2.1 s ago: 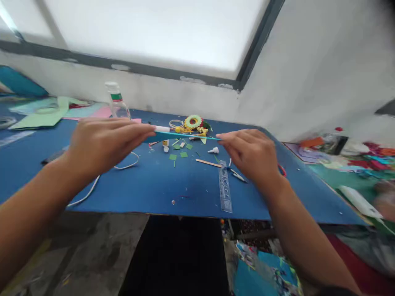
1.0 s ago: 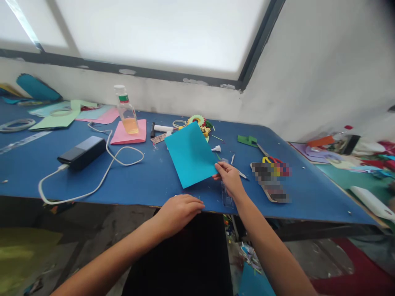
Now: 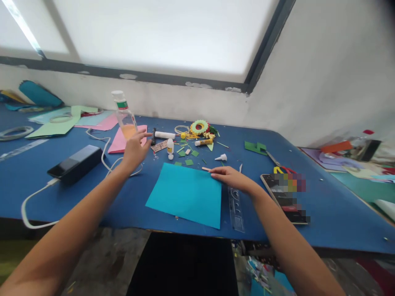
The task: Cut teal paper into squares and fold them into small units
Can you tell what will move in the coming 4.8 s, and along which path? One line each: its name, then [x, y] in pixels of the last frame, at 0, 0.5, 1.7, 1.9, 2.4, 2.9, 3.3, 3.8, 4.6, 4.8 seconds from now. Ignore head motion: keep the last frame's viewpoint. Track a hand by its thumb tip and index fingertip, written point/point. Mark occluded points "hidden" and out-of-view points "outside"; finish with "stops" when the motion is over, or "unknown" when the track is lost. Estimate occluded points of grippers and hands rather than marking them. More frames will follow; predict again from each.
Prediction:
teal paper sheet: [187, 194] [183, 199] [187, 177] [192, 183] [195, 195] [192, 187] [191, 192] [191, 195] stops
left hand: [156, 140]/[157, 137] [191, 182]/[194, 177] [179, 162]/[174, 165] [182, 174]/[178, 176] [182, 170]/[178, 174] [177, 166]/[178, 170] [180, 179]/[184, 173] [172, 195]/[184, 176] stops
right hand: [211, 175]/[207, 175] [198, 178]/[192, 174] [209, 167]/[211, 157] [211, 166]/[209, 163] [209, 169]/[214, 149] [212, 181]/[196, 180] [216, 185]/[197, 189] [213, 191]/[199, 198] stops

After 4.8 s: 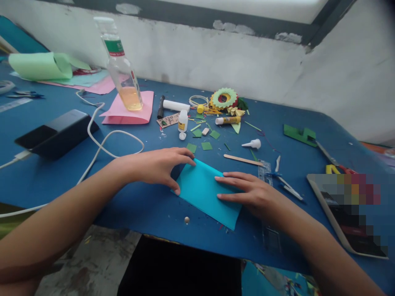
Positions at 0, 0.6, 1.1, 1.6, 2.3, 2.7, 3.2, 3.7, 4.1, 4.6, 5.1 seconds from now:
teal paper sheet: [207, 192] [207, 191] [207, 191] [195, 191] [207, 186] [206, 185] [207, 185] [211, 188] [218, 155] [211, 159] [210, 170]
smartphone in a pale case: [347, 215] [347, 215] [347, 215] [347, 215] [347, 215] [341, 197] [335, 197] [337, 192] stops
left hand: [179, 193]/[197, 167] [179, 192]/[197, 165] [177, 190]/[194, 162] [175, 186]/[194, 165] [177, 179]/[194, 156] [192, 166]/[192, 157] [193, 171]/[193, 160] [195, 163]/[191, 170] [197, 150]/[196, 151] [194, 132]/[202, 128] [200, 138]/[197, 137]
right hand: [239, 192]/[216, 199] [240, 193]/[216, 199] [253, 196]/[221, 197] [197, 173]/[191, 157] [241, 196]/[235, 171] [327, 203]/[354, 186] [326, 201]/[364, 178] [261, 170]/[253, 152] [244, 149]/[230, 145] [237, 167]/[226, 168] [228, 171]/[232, 181]

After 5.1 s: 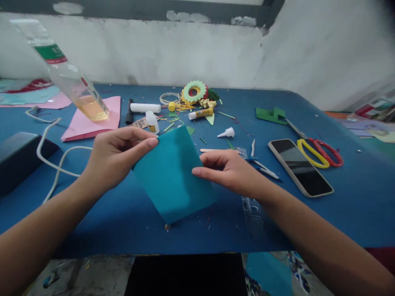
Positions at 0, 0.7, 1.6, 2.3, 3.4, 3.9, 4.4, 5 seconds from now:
teal paper sheet: [174, 174] [176, 203] [167, 203] [154, 173] [181, 166] [181, 158] [177, 159] [172, 194]
left hand: [157, 143]/[156, 142] [172, 162]/[171, 164] [162, 155]/[151, 168] [138, 131]/[143, 137] [145, 146]/[156, 136] [144, 134]/[138, 148] [147, 140]/[147, 143] [151, 162]/[156, 163]
right hand: [191, 172]/[199, 180] [186, 160]/[201, 176] [177, 179]/[199, 193] [188, 164]/[193, 184] [203, 140]/[201, 150] [196, 158]/[202, 166] [201, 153]/[188, 153] [215, 144]/[189, 168]

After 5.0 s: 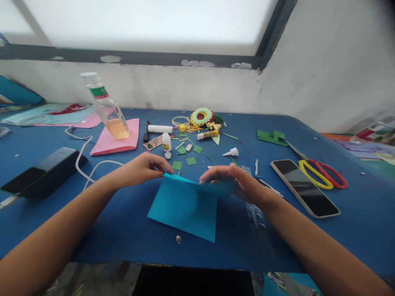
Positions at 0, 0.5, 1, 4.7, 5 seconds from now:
teal paper sheet: [187, 204] [188, 211] [187, 207] [195, 210] [195, 210]
wooden craft stick: [226, 168] [226, 168] [226, 168] [215, 171] [219, 196]
left hand: [169, 176]/[172, 176] [180, 185]/[185, 183] [172, 183]/[168, 181] unknown
right hand: [224, 162]/[202, 181] [195, 191]/[187, 184] [216, 194]/[219, 200] [215, 171]/[218, 171] [213, 183]/[217, 184]

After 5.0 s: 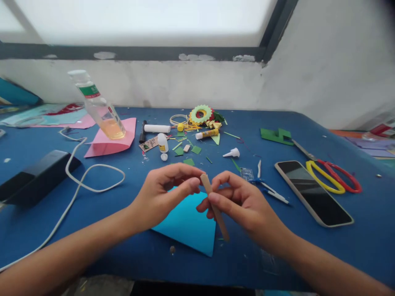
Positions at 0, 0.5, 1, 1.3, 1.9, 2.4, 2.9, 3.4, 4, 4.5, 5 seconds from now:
wooden craft stick: [215, 207] [206, 195] [204, 196] stops
left hand: [199, 180]/[203, 177] [198, 190]/[201, 190] [198, 194]/[199, 195] [196, 193]/[196, 197] [196, 194]/[199, 197] [195, 195]/[198, 199] [195, 194]/[200, 197] [195, 194]/[197, 201] [194, 194]/[194, 203] [196, 194]/[200, 197] [196, 195]/[194, 203]
right hand: [207, 195]/[212, 194] [206, 195]/[207, 196] [201, 200]/[205, 196] [201, 201]/[205, 197] [201, 199]/[205, 197] [200, 201]/[204, 198] [202, 197]/[202, 195] [198, 201]/[205, 199] [199, 201]/[205, 200] [200, 199]/[208, 197] [199, 202]/[207, 199]

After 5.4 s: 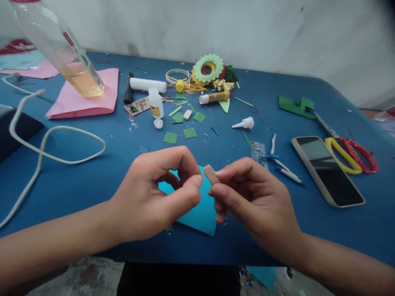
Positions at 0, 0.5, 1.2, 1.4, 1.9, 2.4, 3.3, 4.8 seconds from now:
wooden craft stick: [214, 179] [216, 175] [215, 178] [213, 180] [216, 178] [218, 176] [217, 178] [228, 184]
left hand: [197, 177]/[195, 191] [204, 176]/[212, 180] [200, 176]/[207, 186] [197, 177]/[201, 191] [201, 181]/[202, 191] [207, 178]/[209, 181] [207, 175]/[211, 177] [207, 172]/[218, 172]
right hand: [211, 185]/[221, 182] [213, 183]/[224, 180] [211, 190]/[221, 184] [208, 192]/[218, 186] [212, 190]/[223, 184] [218, 187]/[225, 183] [220, 187]/[226, 184] [226, 171]/[229, 175]

